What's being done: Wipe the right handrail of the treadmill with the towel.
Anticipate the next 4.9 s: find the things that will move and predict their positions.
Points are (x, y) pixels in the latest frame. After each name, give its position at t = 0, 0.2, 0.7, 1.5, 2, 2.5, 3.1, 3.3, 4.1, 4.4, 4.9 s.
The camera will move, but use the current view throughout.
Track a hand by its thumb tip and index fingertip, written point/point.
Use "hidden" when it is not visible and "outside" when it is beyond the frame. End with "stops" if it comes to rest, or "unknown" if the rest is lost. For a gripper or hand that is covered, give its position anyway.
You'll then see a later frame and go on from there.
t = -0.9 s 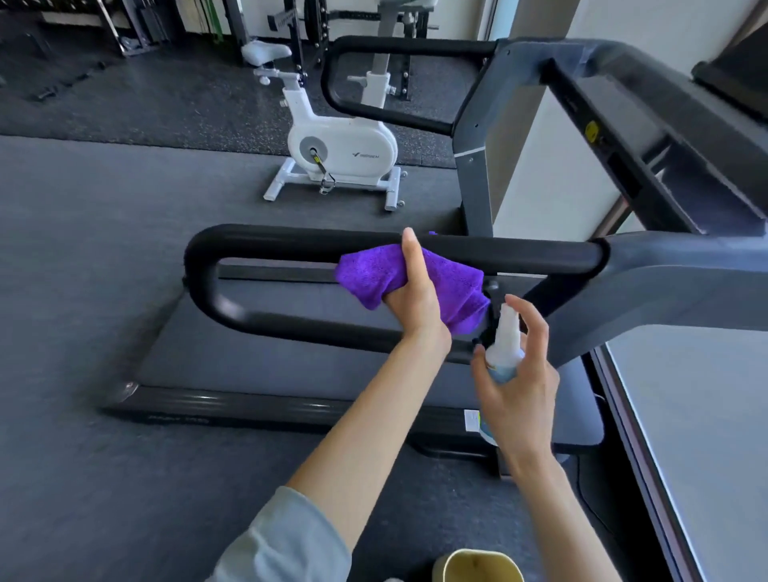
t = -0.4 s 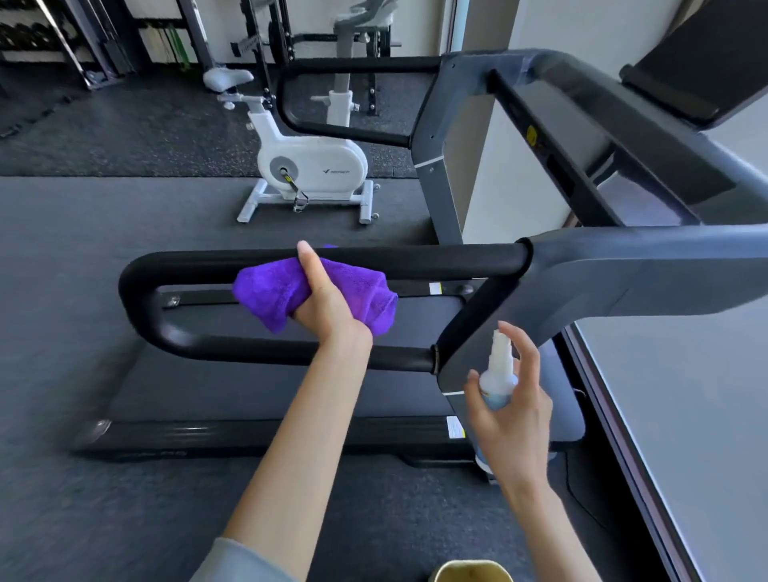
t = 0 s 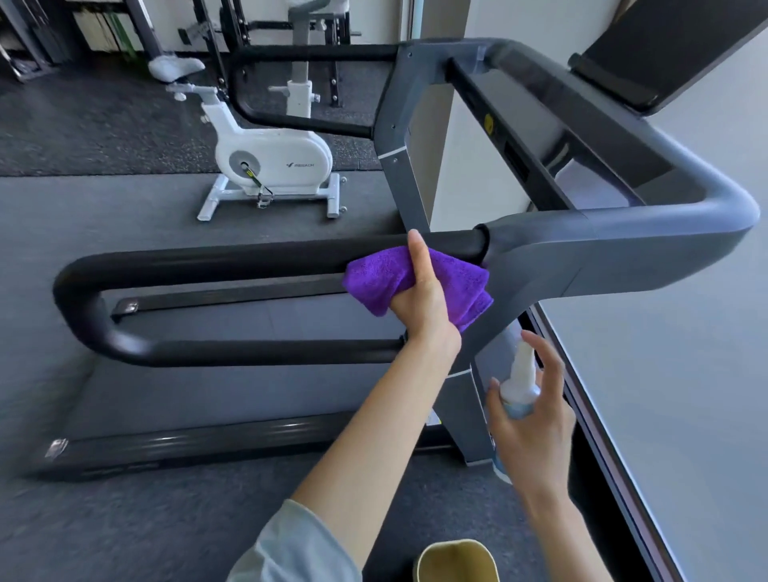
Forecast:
purple towel: (418, 282) (384, 286) (403, 309) (376, 340) (219, 339) (343, 344) (185, 343) (212, 402) (365, 364) (309, 366) (137, 363)
disinfectant spray bottle: (517, 402) (526, 414) (508, 412) (477, 418) (408, 404) (412, 404) (386, 395) (381, 404) (463, 432) (415, 418) (317, 412)
left hand: (416, 230)/(422, 254) (401, 245)/(402, 258) (433, 301)/(428, 314) (422, 358)/(379, 356) (266, 341)/(228, 357) (384, 354)/(355, 343) (231, 339)/(205, 345) (235, 373)/(235, 395) (377, 328)/(367, 342) (317, 332)/(317, 347) (151, 328)/(136, 339)
right hand: (488, 384)/(519, 341) (498, 395)/(528, 351) (485, 395)/(511, 353) (455, 402)/(478, 361) (390, 392)/(403, 347) (396, 390)/(411, 347) (370, 384)/(378, 335) (365, 391)/(374, 342) (441, 422)/(454, 377) (396, 410)/(405, 363) (303, 404)/(304, 358)

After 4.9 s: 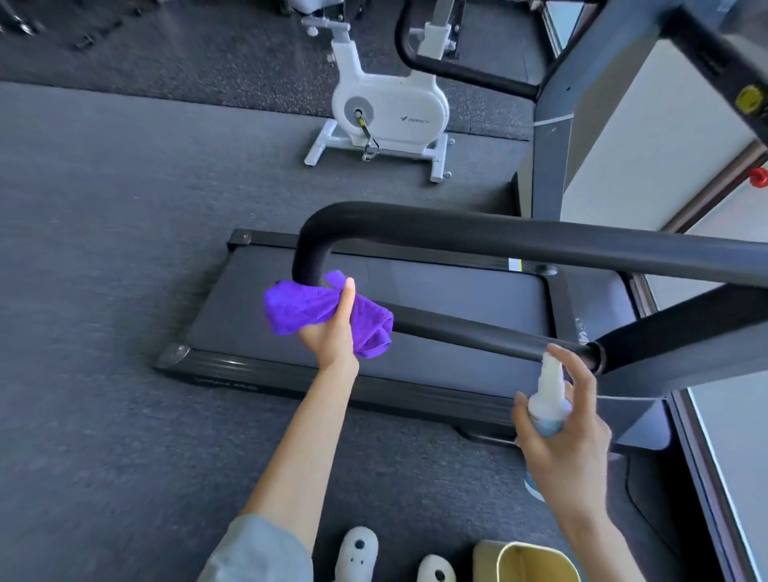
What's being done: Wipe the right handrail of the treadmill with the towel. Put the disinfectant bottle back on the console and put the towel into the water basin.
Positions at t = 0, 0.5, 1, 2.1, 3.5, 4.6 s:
purple towel: (326, 312) (299, 248) (411, 208) outside outside outside
disinfectant spray bottle: (546, 420) (521, 407) (562, 407) outside outside hidden
left hand: (348, 281)/(324, 287) (354, 260)/(315, 252) (484, 265)/(439, 203) outside outside outside
right hand: (515, 403)/(543, 357) (490, 391)/(519, 343) (528, 384)/(573, 338) outside outside outside

